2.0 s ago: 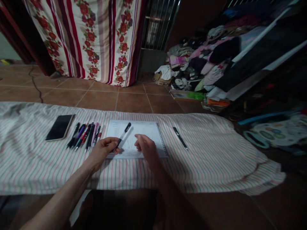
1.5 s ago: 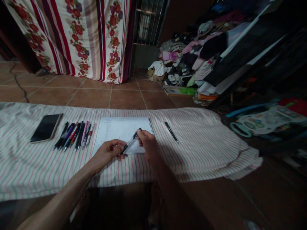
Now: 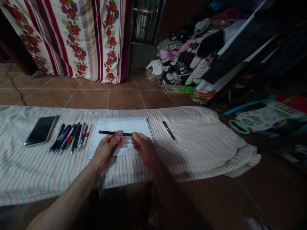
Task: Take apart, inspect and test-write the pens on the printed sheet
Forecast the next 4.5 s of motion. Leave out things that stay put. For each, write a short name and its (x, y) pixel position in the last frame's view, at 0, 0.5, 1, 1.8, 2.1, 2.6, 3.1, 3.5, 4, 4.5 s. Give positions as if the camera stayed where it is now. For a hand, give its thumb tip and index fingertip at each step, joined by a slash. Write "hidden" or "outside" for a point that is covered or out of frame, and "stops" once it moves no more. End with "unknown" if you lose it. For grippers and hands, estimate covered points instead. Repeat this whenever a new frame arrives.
black and clear ballpoint pen: (116, 134) (126, 147) (125, 141) (126, 141) (124, 141) (124, 140) (125, 142) (124, 139) (125, 140) (127, 143)
black pen grip and tip section: (128, 134) (135, 136) (128, 138) (128, 139) (127, 139) (126, 139) (127, 141) (126, 138) (128, 137) (131, 137)
left hand: (122, 139)/(123, 133) (123, 146)/(131, 139) (124, 144)/(127, 143) (125, 143)/(126, 147) (124, 142)/(125, 149) (123, 143)/(124, 144) (126, 143)/(125, 151) (123, 143)/(123, 142) (125, 144)/(126, 144) (128, 144)/(127, 152)
right hand: (133, 134)/(132, 135) (139, 131)/(137, 132) (132, 136)/(130, 135) (131, 136)/(129, 136) (130, 136)/(128, 135) (129, 136)/(129, 138) (130, 137)/(129, 138) (129, 135)/(128, 138) stops

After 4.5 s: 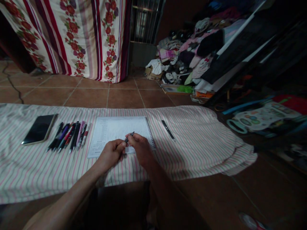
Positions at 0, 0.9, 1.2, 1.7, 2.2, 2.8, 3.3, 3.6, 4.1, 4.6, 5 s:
black and clear ballpoint pen: (126, 141) (121, 149) (124, 144) (121, 148) (122, 148) (120, 147) (122, 148) (121, 149) stops

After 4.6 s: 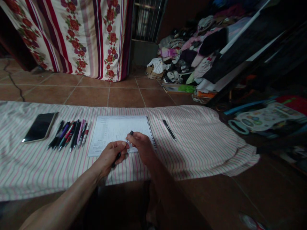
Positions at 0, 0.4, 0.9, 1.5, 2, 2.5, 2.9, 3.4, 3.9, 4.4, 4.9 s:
black pen grip and tip section: (131, 134) (131, 137) (131, 136) (132, 135) (131, 132) (133, 133) (132, 133) (132, 132) (132, 131) (135, 130) (139, 128)
right hand: (128, 135)/(127, 137) (133, 132)/(129, 134) (134, 131)/(131, 131) (134, 130)/(132, 131) (129, 132)/(129, 137) (132, 132)/(129, 135) (127, 134)/(127, 139) (129, 134)/(127, 136) (130, 132)/(127, 136) (135, 131)/(131, 131) (138, 129)/(133, 128)

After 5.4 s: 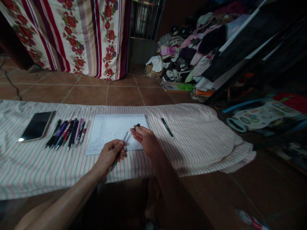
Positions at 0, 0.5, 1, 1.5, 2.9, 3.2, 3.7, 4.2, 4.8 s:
black and clear ballpoint pen: (121, 144) (118, 140) (117, 139) (117, 139) (117, 139) (117, 138) (118, 138) (116, 137) (116, 138)
black pen grip and tip section: (136, 127) (130, 130) (127, 132) (125, 133) (128, 136) (126, 138) stops
left hand: (126, 141)/(127, 146) (125, 137)/(122, 143) (127, 137)/(124, 141) (126, 137)/(123, 142) (124, 138)/(122, 139) (126, 138)/(123, 136) (126, 140)/(124, 138) (125, 137)/(122, 137) (125, 137)/(122, 137)
right hand: (136, 127)/(134, 127) (130, 131)/(128, 130) (128, 133)/(127, 130) (126, 134)/(126, 132) (126, 138)/(125, 138) (127, 141)/(125, 138) (127, 140)/(124, 137) (125, 140)/(124, 138) (124, 141)/(124, 138)

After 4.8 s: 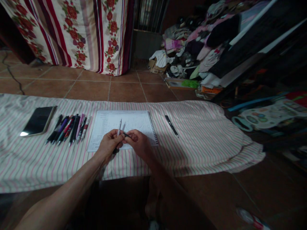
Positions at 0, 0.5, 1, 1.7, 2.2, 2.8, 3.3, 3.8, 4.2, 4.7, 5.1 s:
black and clear ballpoint pen: (118, 135) (119, 136) (119, 136) (119, 136) (119, 136) (119, 137) (117, 137) (119, 136) (118, 135) (115, 130) (115, 130)
black pen grip and tip section: (127, 135) (128, 134) (128, 134) (129, 135) (130, 135) (129, 137) (128, 137) (125, 138) (126, 137) (135, 129) (136, 130)
left hand: (127, 134)/(124, 134) (128, 135)/(125, 135) (127, 135)/(125, 136) (128, 136)/(127, 137) (129, 136)/(126, 138) (128, 138)/(126, 139) (127, 138)/(125, 139) (125, 138)/(123, 142) (124, 136)/(122, 141) (117, 131)/(116, 129) (119, 132)/(118, 126)
right hand: (127, 138)/(126, 136) (128, 138)/(128, 136) (133, 137)/(128, 134) (132, 136)/(129, 133) (131, 138)/(127, 133) (130, 139)/(126, 136) (128, 139)/(125, 138) (127, 140)/(123, 139) (127, 139)/(122, 136) (133, 130)/(132, 127) (138, 128)/(139, 125)

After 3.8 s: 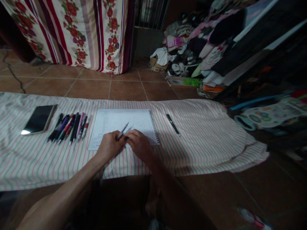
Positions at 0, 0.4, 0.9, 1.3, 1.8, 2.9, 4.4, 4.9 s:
black and clear ballpoint pen: (119, 135) (119, 134) (116, 129) (116, 129) (117, 130) (112, 134) stops
black pen grip and tip section: (126, 137) (127, 136) (136, 128) (137, 129) (139, 126) (133, 131) (130, 130) (131, 129)
left hand: (125, 137)/(124, 141) (125, 135)/(122, 140) (118, 130)/(117, 127) (120, 131)/(119, 125) (121, 132)/(119, 123) (135, 135)/(131, 132) (133, 131)/(130, 130) (134, 130)/(130, 130)
right hand: (128, 139)/(123, 137) (128, 138)/(123, 135) (134, 129)/(133, 126) (139, 127)/(140, 124) (142, 125)/(143, 125) (137, 129)/(135, 132) (133, 129)/(134, 129) (133, 129)/(136, 128)

